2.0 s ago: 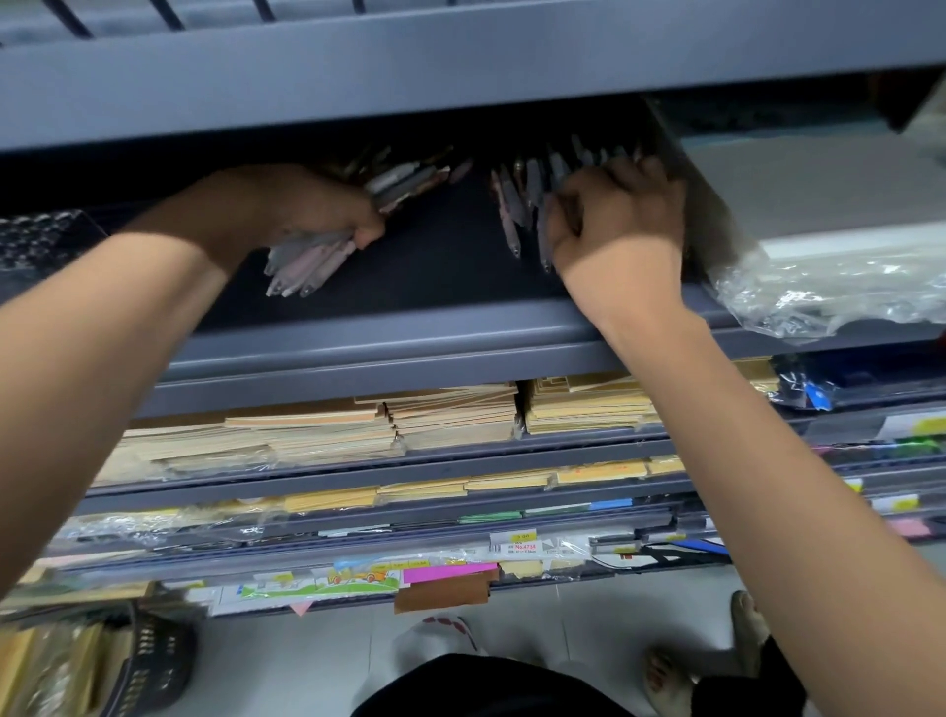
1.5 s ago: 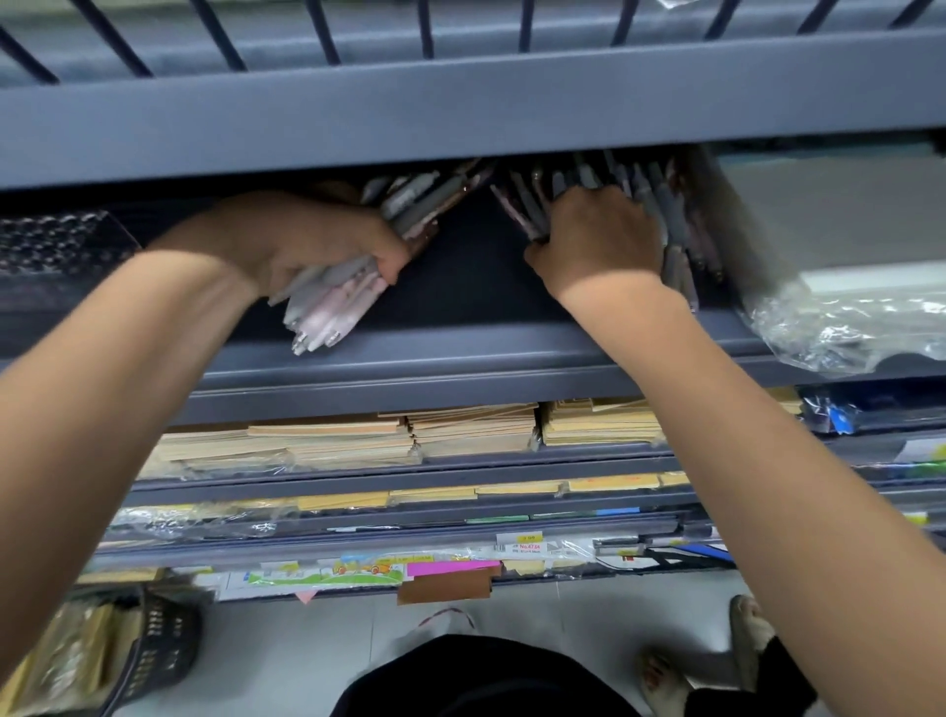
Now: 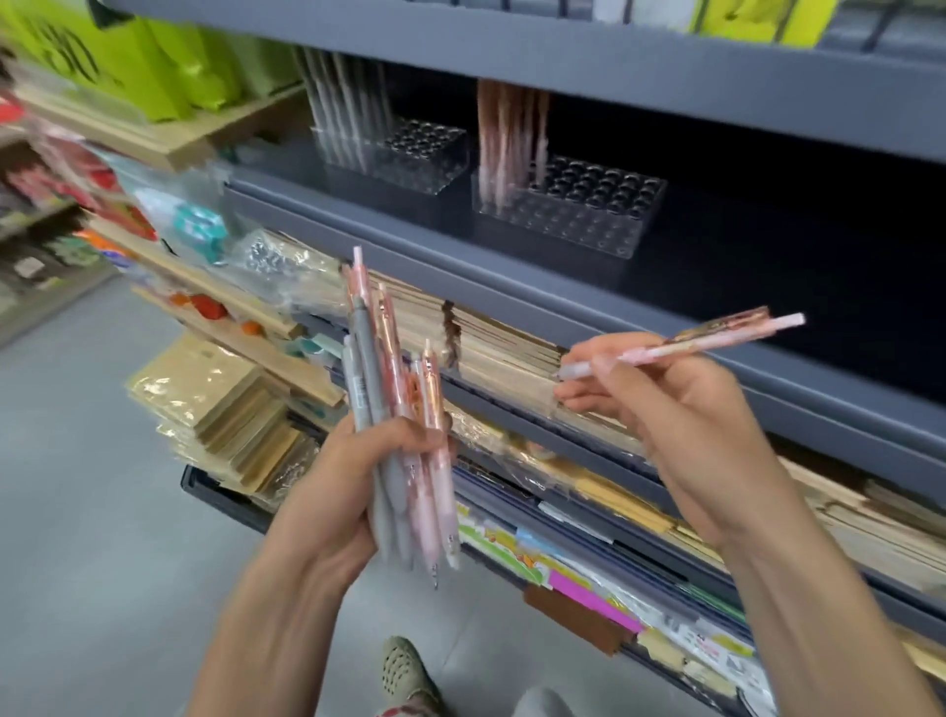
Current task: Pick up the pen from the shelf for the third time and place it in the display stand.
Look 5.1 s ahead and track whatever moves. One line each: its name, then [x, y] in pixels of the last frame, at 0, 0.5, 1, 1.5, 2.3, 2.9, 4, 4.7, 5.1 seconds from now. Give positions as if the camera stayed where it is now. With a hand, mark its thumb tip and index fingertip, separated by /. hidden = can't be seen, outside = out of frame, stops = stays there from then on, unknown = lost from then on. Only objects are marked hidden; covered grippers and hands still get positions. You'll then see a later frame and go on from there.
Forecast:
bunch of pink and gray pens: [399, 429] [319, 311] [352, 276] [350, 282] [348, 292] [360, 307] [378, 305] [354, 289] [357, 296]
pink pen: [683, 344] [557, 219] [550, 138] [543, 131] [488, 126] [488, 126] hidden hidden hidden
pink pen: hidden hidden hidden hidden hidden [374, 214] [564, 135] [523, 144] [475, 127]
pink pen: [439, 451] [346, 335] [375, 297] [367, 305] [362, 318] [375, 329] [394, 325] [369, 307] [373, 316]
pink pen: hidden hidden hidden hidden hidden hidden [400, 271] [371, 256] [374, 260]
left hand: [443, 452]/[441, 412] [339, 334]/[360, 319] [368, 291]/[395, 288] [365, 303]/[390, 292] [357, 310]/[386, 307] [367, 326]/[402, 315] [391, 317]/[422, 312] [372, 303]/[391, 297] [369, 300]/[404, 305]
right hand: [599, 362]/[573, 358] [531, 243]/[550, 220] [562, 157]/[563, 135] [566, 131]/[553, 145] [521, 144]/[508, 161] [404, 184]/[392, 207] [639, 156]/[610, 144] [543, 117]/[556, 125] [443, 209]/[441, 234]

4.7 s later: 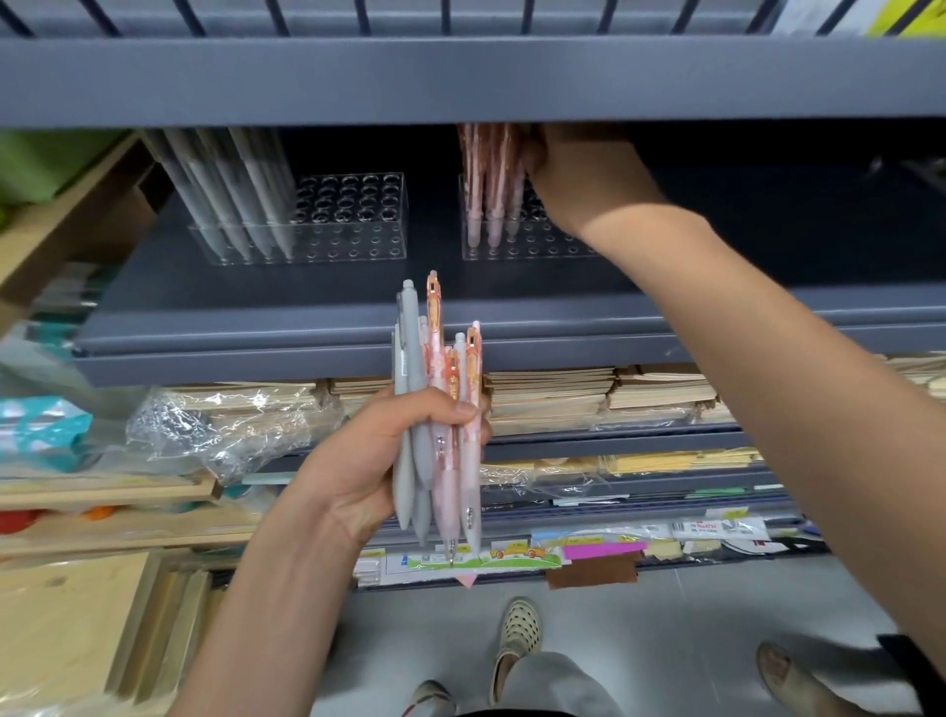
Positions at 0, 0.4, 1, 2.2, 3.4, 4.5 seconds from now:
bunch of pink and gray pens: [438, 417] [433, 421] [434, 422] [376, 445] [282, 410] [157, 434]
pink pen: [473, 429] [470, 435] [520, 328] [519, 184] hidden hidden
gray pen: hidden hidden [466, 441] [411, 456] [345, 315] [310, 156]
pink pen: [438, 367] [428, 370] [433, 376] [360, 393] [257, 349] [121, 377]
gray pen: hidden hidden hidden hidden [251, 378] [133, 395]
left hand: [476, 422]/[491, 404] [474, 421]/[483, 402] [472, 412]/[484, 402] [408, 421]/[425, 401] [315, 382]/[343, 376] [196, 405]/[219, 388]
right hand: [537, 140]/[533, 145] [497, 277]/[502, 305] [552, 258]/[542, 267] [525, 117]/[531, 127] [330, 318]/[324, 305] [307, 143]/[322, 116]

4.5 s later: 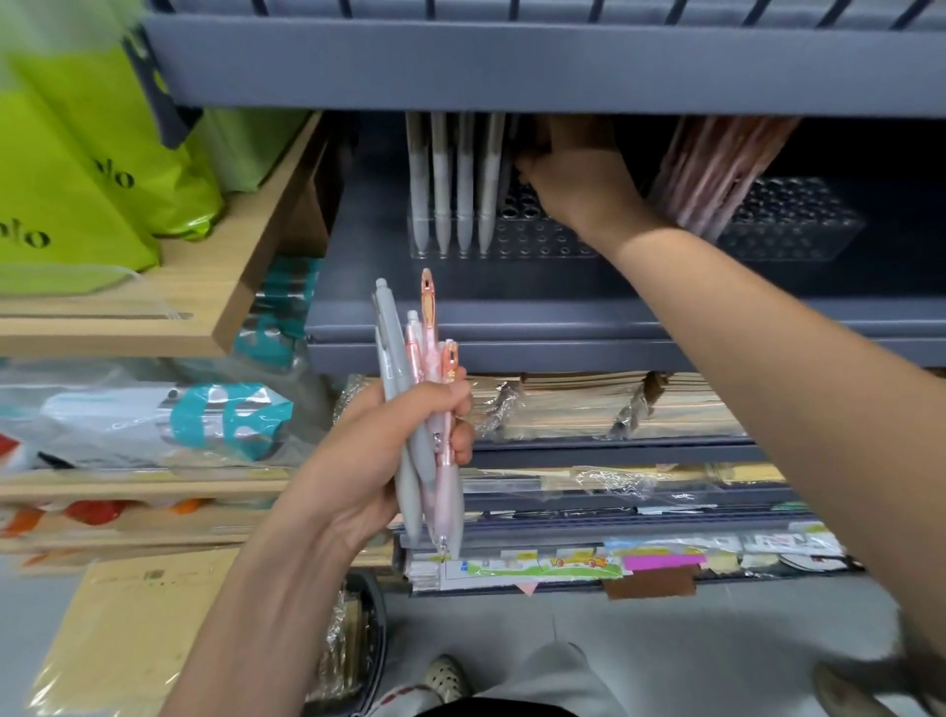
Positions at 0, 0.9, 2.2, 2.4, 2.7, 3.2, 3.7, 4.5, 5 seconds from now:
bunch of pink and gray pens: [424, 421] [479, 416] [687, 414] [684, 417] [686, 415] [686, 413] [694, 406] [533, 403] [419, 426]
pink pen: [432, 362] [509, 353] [776, 161] [750, 165] [756, 167] [815, 166] hidden hidden hidden
gray pen: [402, 381] [467, 378] [634, 366] [630, 374] [630, 372] [645, 376] [670, 352] [551, 328] [576, 161]
pink pen: hidden hidden hidden hidden hidden hidden hidden [551, 405] [444, 429]
left hand: [474, 393]/[470, 378] [538, 420]/[529, 398] [741, 373]/[711, 359] [736, 376]/[705, 363] [733, 372]/[710, 360] [749, 395]/[727, 383] [751, 329]/[734, 363] [580, 326]/[563, 346] [465, 357]/[456, 376]
right hand: [520, 142]/[526, 117] [511, 288]/[509, 313] [805, 124]/[776, 152] [764, 122]/[737, 155] [770, 123]/[744, 146] [722, 282]/[699, 285] [692, 273]/[670, 279] [573, 284]/[554, 277] [639, 152]/[630, 135]

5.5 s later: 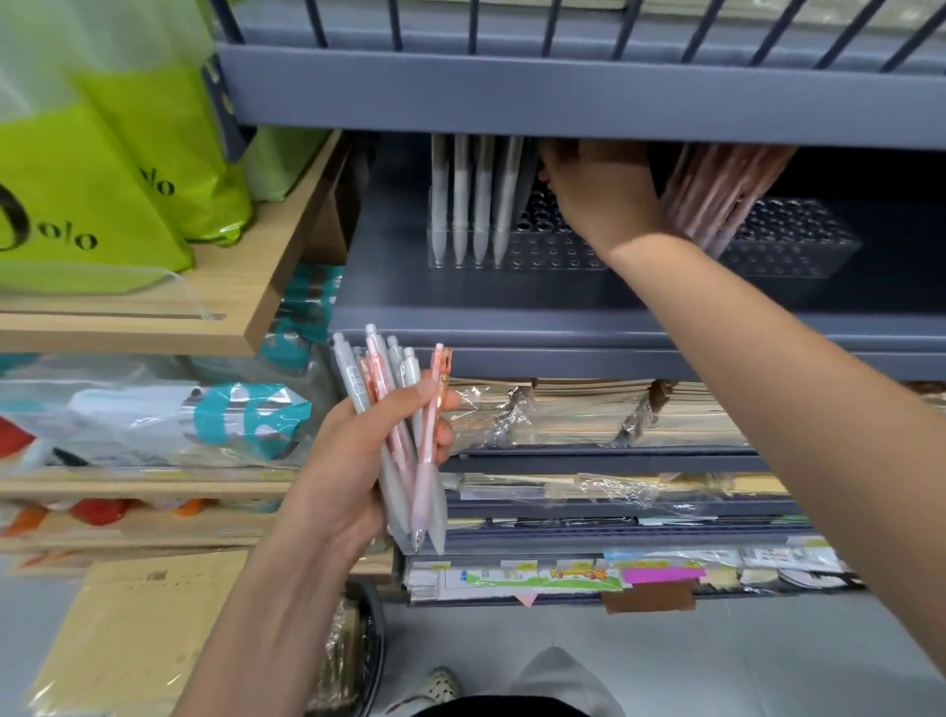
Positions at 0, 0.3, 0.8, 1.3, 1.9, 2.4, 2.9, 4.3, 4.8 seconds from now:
bunch of pink and gray pens: [402, 441] [388, 434] [432, 419] [547, 404] [667, 388] [678, 406] [633, 417] [457, 427] [425, 432]
pink pen: [429, 444] [416, 437] [463, 419] [623, 327] [845, 212] [766, 191] [743, 197] hidden hidden
gray pen: hidden hidden hidden [581, 418] [706, 399] [720, 413] [673, 421] [598, 215] [536, 184]
gray pen: hidden hidden hidden hidden hidden hidden hidden [480, 426] [452, 427]
pink pen: hidden hidden hidden hidden hidden hidden hidden [463, 433] [432, 434]
left hand: [438, 388]/[447, 392] [424, 378]/[432, 381] [474, 369]/[469, 378] [599, 359]/[594, 362] [699, 324]/[684, 335] [709, 360]/[706, 369] [674, 361]/[655, 369] [491, 372]/[484, 390] [452, 391]/[472, 397]
right hand: [549, 119]/[546, 121] [542, 134]/[549, 142] [507, 325]/[498, 322] [674, 263]/[666, 266] outside [835, 158]/[803, 156] [797, 148]/[767, 165] [616, 208]/[615, 193] [561, 151]/[559, 156]

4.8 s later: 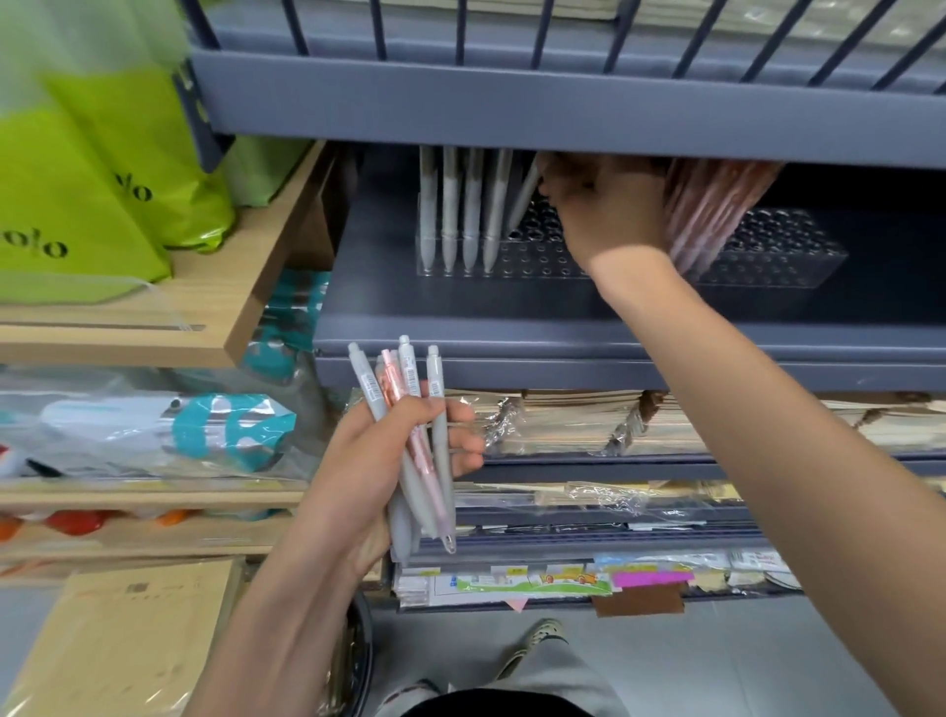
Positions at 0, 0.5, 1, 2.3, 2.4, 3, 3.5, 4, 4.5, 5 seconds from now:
bunch of pink and gray pens: [412, 446] [405, 447] [416, 442] [428, 454] [426, 456] [419, 468] [417, 461] [479, 451] [561, 443] [505, 458]
gray pen: [440, 441] [436, 440] [460, 433] [537, 196] [526, 201] [519, 203] stops
gray pen: hidden hidden hidden [448, 425] [448, 427] [441, 435] [438, 421] [518, 410] [631, 327] [590, 179]
gray pen: hidden hidden hidden hidden hidden hidden hidden hidden [598, 405] [542, 414]
pink pen: [420, 448] [409, 450] [428, 448] [437, 461] [435, 463] [424, 474] [426, 470] [491, 462] [569, 450] [515, 469]
left hand: [441, 403]/[461, 410] [432, 397]/[445, 398] [458, 392]/[470, 390] [461, 389]/[461, 406] [460, 388]/[463, 402] [435, 410]/[458, 426] [435, 396]/[470, 406] [510, 387]/[524, 379] [587, 372]/[595, 388] [524, 402]/[533, 400]
right hand: [552, 160]/[550, 165] [530, 177]/[533, 177] [471, 355]/[468, 355] [552, 165]/[552, 182] [539, 161]/[547, 171] [520, 184]/[532, 184] [532, 187]/[539, 185] [531, 350]/[532, 352] [630, 337]/[619, 311] [618, 180]/[601, 185]

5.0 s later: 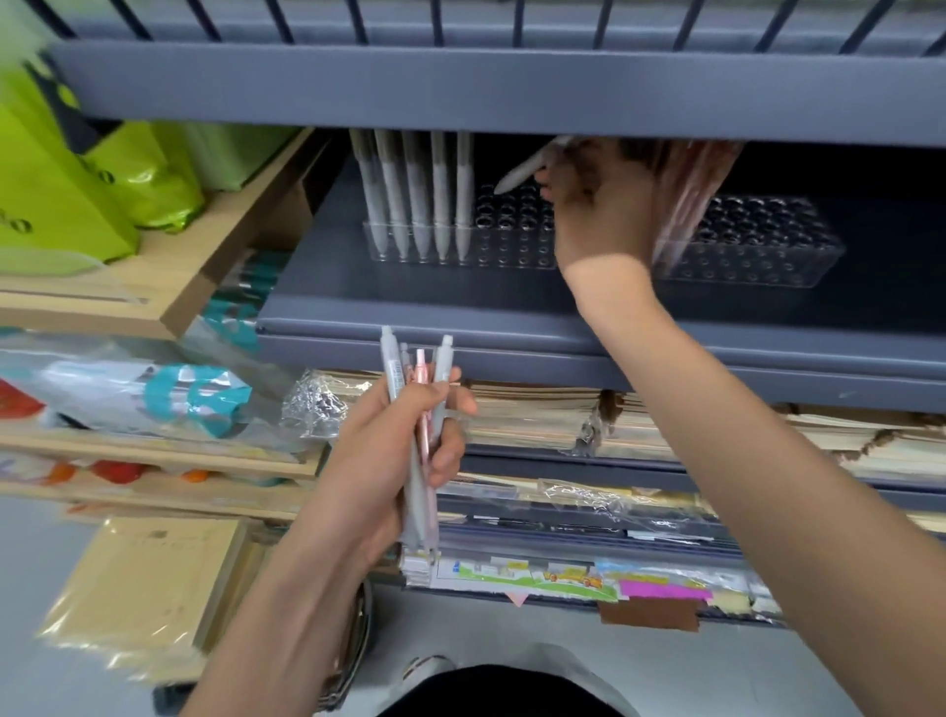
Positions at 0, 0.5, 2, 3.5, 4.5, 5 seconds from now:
bunch of pink and gray pens: [417, 444] [357, 456] [379, 449] [372, 423] [584, 410] [595, 419]
gray pen: [535, 163] [491, 175] [474, 168] hidden hidden hidden
gray pen: [439, 402] [382, 420] [541, 215] [490, 181] stops
pink pen: [426, 455] [365, 467] [393, 452] [405, 424] [809, 206] [726, 196]
left hand: [444, 390]/[454, 389] [377, 391]/[400, 399] [401, 372]/[408, 392] [401, 374]/[428, 382] [602, 350]/[627, 357] [605, 358]/[626, 383]
right hand: [564, 164]/[539, 168] [503, 141]/[510, 129] [548, 217]/[538, 211] [421, 342]/[427, 342] [862, 210]/[872, 183] [760, 166]/[738, 164]

